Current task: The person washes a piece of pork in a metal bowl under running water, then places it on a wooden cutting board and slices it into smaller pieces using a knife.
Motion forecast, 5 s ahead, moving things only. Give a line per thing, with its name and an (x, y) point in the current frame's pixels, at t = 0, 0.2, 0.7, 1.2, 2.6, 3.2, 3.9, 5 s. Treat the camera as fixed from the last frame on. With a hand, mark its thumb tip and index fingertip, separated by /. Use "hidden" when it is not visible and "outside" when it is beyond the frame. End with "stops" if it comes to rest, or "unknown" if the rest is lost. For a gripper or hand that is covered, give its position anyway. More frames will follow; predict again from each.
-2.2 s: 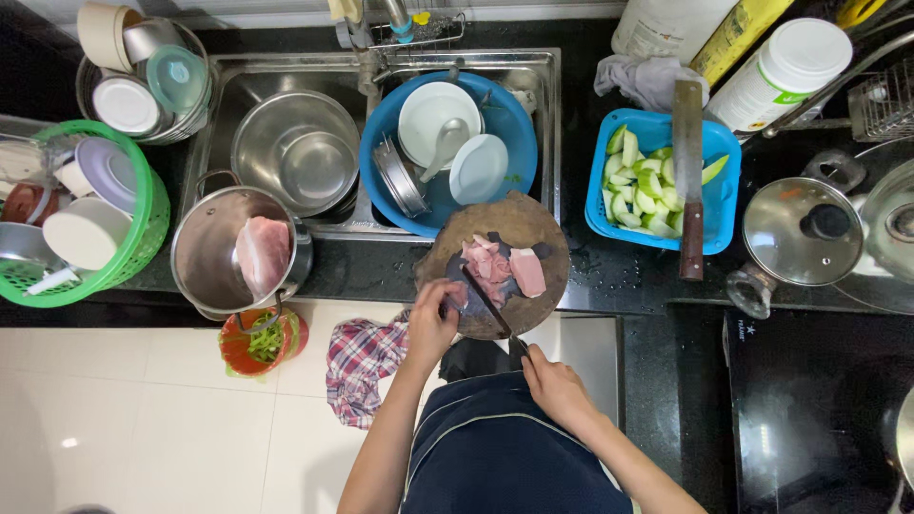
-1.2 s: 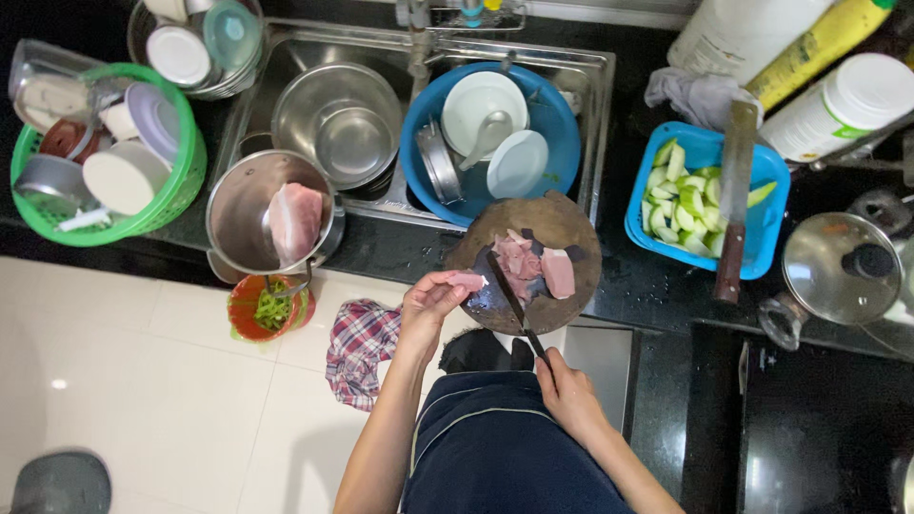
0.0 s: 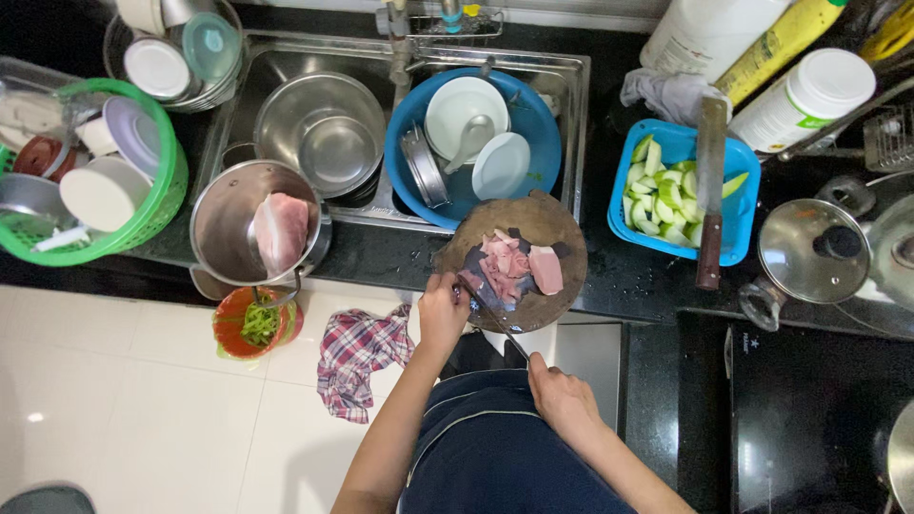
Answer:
dark-bladed kitchen knife: (500, 324) (497, 324) (491, 320) (484, 302) (567, 309) (533, 291) (571, 291) (582, 304)
pile of pork slices: (504, 267) (504, 267) (504, 267) (504, 267) (513, 262) (507, 236) (517, 211) (530, 211)
left hand: (462, 289)/(459, 284) (463, 293)/(459, 289) (445, 284)/(440, 278) (473, 295)/(466, 290) (496, 301)/(501, 224) (509, 253)/(503, 221) (497, 220)/(512, 180) (505, 210)/(518, 189)
right hand: (531, 373)/(539, 370) (522, 366)/(528, 360) (515, 364)/(521, 355) (503, 343)/(510, 338) (583, 366)/(586, 362) (544, 336)/(543, 341) (569, 332)/(571, 335) (578, 348)/(575, 357)

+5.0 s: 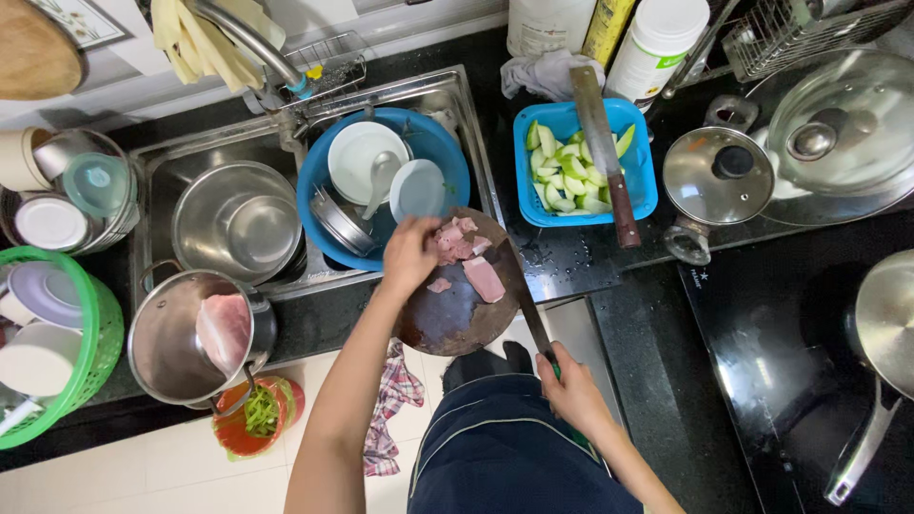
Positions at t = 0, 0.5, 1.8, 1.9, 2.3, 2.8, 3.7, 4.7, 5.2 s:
dark-bladed kitchen knife: (530, 313) (526, 311) (469, 343) (469, 342) (468, 341) (456, 330) (455, 327) (482, 326) (483, 355)
rectangular block of raw pork: (484, 278) (484, 278) (425, 324) (426, 320) (429, 320) (427, 325) (431, 322) (421, 329) (425, 322)
left hand: (433, 246)/(438, 223) (437, 263)/(433, 257) (434, 323)/(420, 314) (434, 322)/(422, 312) (434, 324)/(425, 316) (431, 320)/(423, 314) (441, 323)/(429, 314) (410, 320)/(422, 314) (442, 335)/(422, 310)
right hand: (538, 357)/(540, 365) (536, 361)/(540, 366) (512, 390)/(511, 372) (517, 391)/(515, 372) (525, 390)/(516, 374) (501, 375)/(495, 356) (497, 366)/(492, 349) (512, 366)/(520, 361) (509, 391)/(504, 366)

